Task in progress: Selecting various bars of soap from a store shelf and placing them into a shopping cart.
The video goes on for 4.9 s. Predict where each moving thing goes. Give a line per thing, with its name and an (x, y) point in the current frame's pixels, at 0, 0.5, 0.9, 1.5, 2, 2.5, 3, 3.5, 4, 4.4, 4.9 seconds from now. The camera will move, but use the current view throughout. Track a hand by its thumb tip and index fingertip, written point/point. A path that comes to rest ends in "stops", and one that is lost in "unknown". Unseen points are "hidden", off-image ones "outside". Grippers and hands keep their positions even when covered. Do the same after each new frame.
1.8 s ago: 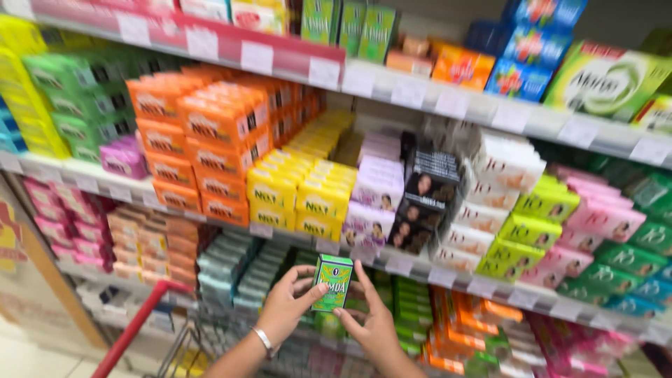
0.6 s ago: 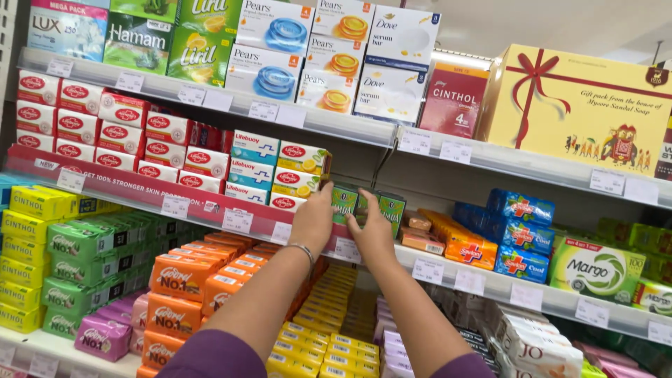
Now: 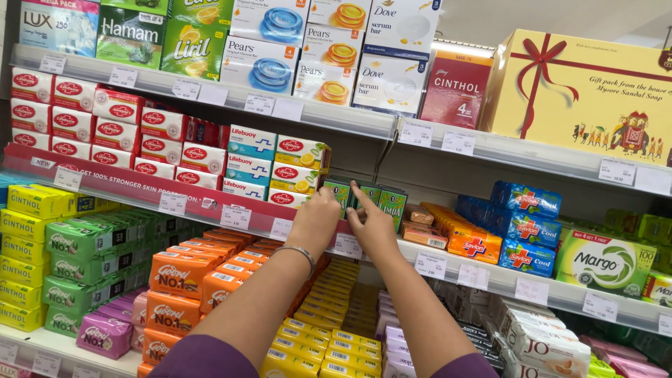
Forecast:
green Limda soap box: hidden hidden hidden hidden outside outside outside outside outside outside (379, 271)
left hand: (326, 208)/(327, 199) (347, 250)/(355, 229) outside outside outside outside outside outside outside outside (356, 282)/(357, 252)
right hand: (348, 213)/(354, 182) (359, 246)/(364, 220) outside outside outside outside outside outside outside outside (386, 295)/(403, 256)

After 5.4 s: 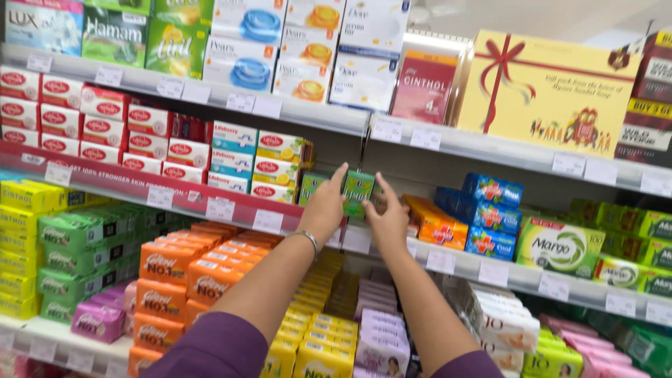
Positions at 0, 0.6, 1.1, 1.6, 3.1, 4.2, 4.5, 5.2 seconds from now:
green Limda soap box: (358, 193) (343, 193) stops
green Limda soap box: hidden hidden hidden hidden outside outside outside (291, 315)
left hand: (345, 196)/(344, 166) (337, 202)/(342, 189) (331, 204)/(333, 203) (348, 230)/(351, 209) outside outside outside (280, 333)/(267, 295)
right hand: (364, 203)/(380, 174) (349, 202)/(359, 178) (352, 205)/(362, 174) (349, 219)/(351, 200) outside outside outside (295, 326)/(315, 289)

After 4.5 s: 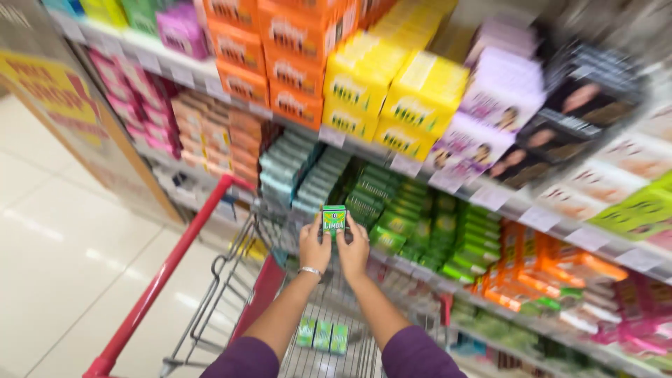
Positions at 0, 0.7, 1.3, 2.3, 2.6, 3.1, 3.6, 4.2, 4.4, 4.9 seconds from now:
green Limda soap box: (334, 222) (402, 69) outside outside outside outside stops
left hand: (327, 233)/(318, 212) (375, 89)/(363, 39) outside outside outside outside (391, 102)/(407, 85) (313, 286)/(310, 284) (305, 324)/(298, 326) (301, 336)/(293, 340)
right hand: (339, 230)/(349, 211) (393, 84)/(428, 38) outside outside outside outside (400, 116)/(399, 89) (328, 285)/(326, 280) (326, 321)/(328, 318) (306, 342)/(308, 339)

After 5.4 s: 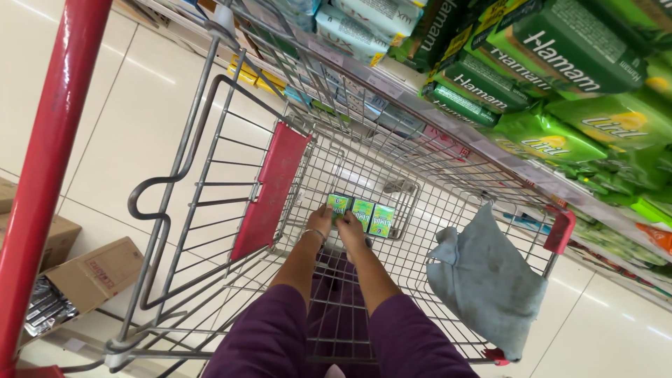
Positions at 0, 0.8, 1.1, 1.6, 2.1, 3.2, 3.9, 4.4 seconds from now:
green Limda soap box: (337, 206) (358, 190) (380, 156) (520, 62) hidden hidden hidden hidden
left hand: (330, 205)/(329, 203) (345, 192)/(344, 180) (363, 167)/(364, 146) (448, 84)/(456, 20) unknown
right hand: (338, 220)/(342, 215) (358, 201)/(367, 187) (383, 169)/(398, 153) (522, 129)/(602, 58) unknown

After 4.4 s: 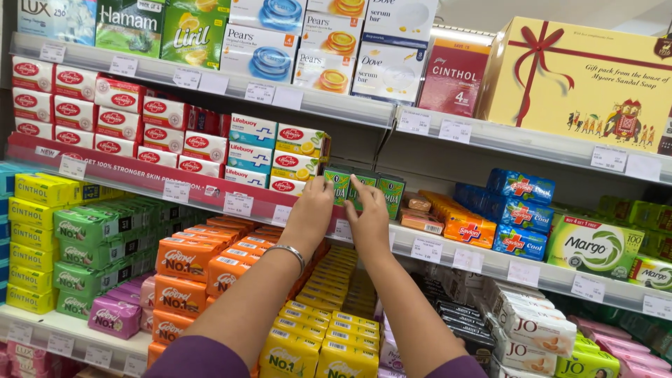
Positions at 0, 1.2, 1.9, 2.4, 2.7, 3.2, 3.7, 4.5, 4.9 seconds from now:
green Limda soap box: hidden hidden outside outside outside outside outside outside (329, 310)
left hand: (327, 199)/(331, 184) outside outside outside outside outside outside outside (309, 323)/(311, 289)
right hand: (346, 203)/(352, 176) outside outside outside outside outside outside outside (344, 323)/(350, 285)

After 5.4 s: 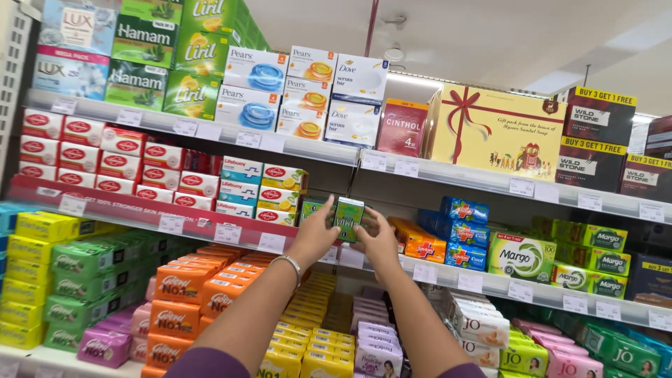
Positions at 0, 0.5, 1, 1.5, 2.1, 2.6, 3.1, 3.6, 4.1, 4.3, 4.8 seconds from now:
green Limda soap box: (348, 219) (346, 217) (343, 212) (340, 208) stops
left hand: (338, 229)/(331, 194) (333, 221)/(343, 202) (330, 230)/(340, 207) (334, 299)/(333, 274) outside outside outside outside outside outside outside
right hand: (355, 228)/(363, 209) (350, 224)/(361, 198) (350, 230)/(362, 201) (334, 291)/(334, 273) outside outside outside outside outside outside outside

